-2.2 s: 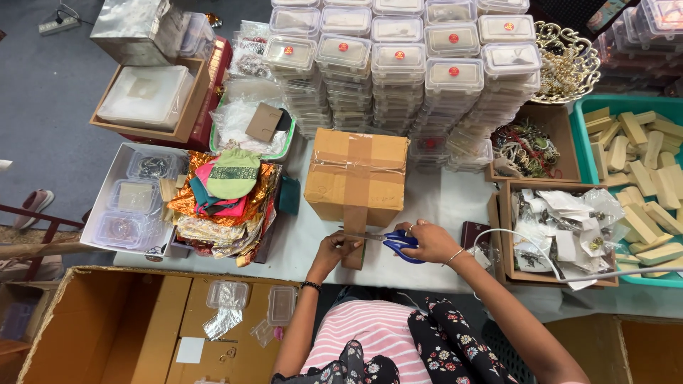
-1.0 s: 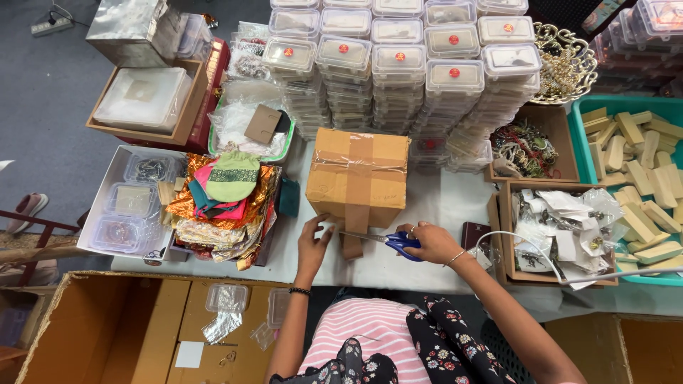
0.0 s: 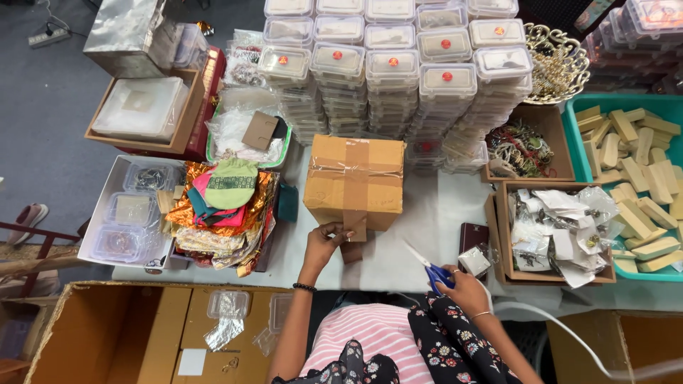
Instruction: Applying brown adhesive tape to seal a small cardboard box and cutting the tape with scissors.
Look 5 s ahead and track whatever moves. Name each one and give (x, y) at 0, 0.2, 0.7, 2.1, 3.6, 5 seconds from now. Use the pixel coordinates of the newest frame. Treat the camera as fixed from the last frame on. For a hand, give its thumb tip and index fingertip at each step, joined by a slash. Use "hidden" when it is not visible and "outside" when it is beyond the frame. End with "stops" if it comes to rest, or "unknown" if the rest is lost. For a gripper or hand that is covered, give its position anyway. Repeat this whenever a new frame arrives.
blue-handled scissors: (431, 270) (418, 246) (415, 240) stops
left hand: (351, 234)/(348, 232) (351, 235)/(346, 229) (349, 237)/(347, 236) (341, 223)/(324, 226) (344, 232)/(346, 229) (344, 230)/(346, 227)
right hand: (434, 284)/(439, 265) (421, 260)/(429, 249) (362, 241)/(365, 238) (363, 225)/(366, 225) (363, 234)/(365, 230) (364, 228)/(364, 224)

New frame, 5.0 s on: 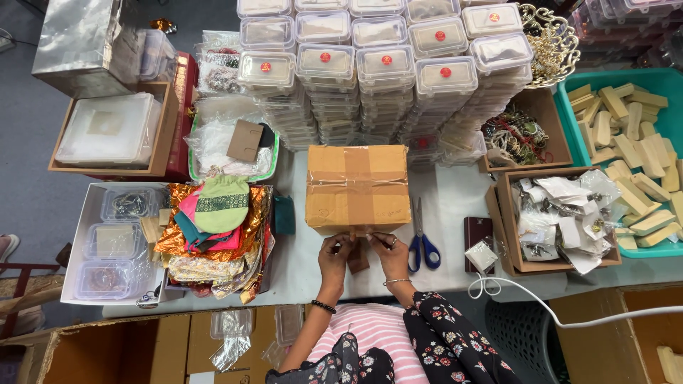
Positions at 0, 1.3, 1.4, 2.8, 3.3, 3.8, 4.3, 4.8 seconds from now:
brown tape roll: (357, 258) (357, 258) (357, 258) (357, 258) (356, 258) (323, 255) (298, 252) (298, 252)
left hand: (350, 242)/(351, 239) (348, 235)/(344, 237) (346, 234)/(341, 237) (343, 247)/(310, 236) (351, 272)/(354, 261) (316, 283)/(323, 269) (325, 224)/(318, 200) (337, 195)/(331, 172)
right hand: (370, 238)/(369, 234) (371, 232)/(376, 240) (373, 233)/(378, 241) (362, 229)/(376, 218) (369, 278)/(347, 263) (392, 261)/(366, 248) (380, 226)/(370, 200) (345, 186)/(345, 160)

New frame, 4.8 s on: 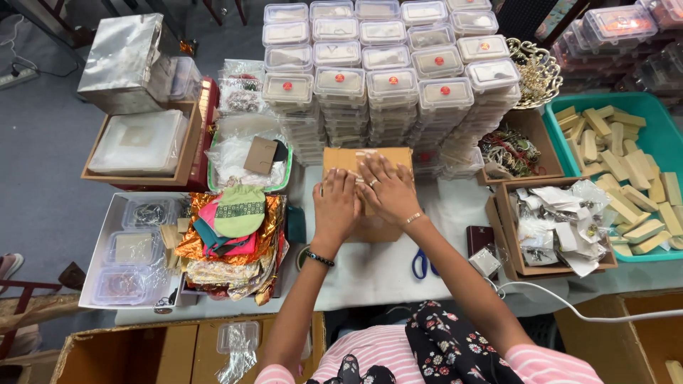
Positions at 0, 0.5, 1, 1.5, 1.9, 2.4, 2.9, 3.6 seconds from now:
small cardboard box: (368, 193) (368, 194) (360, 194) (364, 204) (385, 208) (384, 228) (340, 231) (467, 150)
left hand: (356, 196)/(351, 174) (339, 193)/(334, 171) (324, 160)/(338, 157) (324, 198)/(334, 201) (337, 186)/(349, 190) (335, 198)/(357, 195) (324, 202)/(345, 202) (457, 148)/(474, 153)
right hand: (364, 187)/(363, 164) (391, 148)/(393, 150) (399, 154)/(401, 155) (420, 166)/(420, 168) (452, 179)/(448, 179) (461, 220)/(465, 204) (637, 335)/(618, 287) (617, 188)/(570, 167)

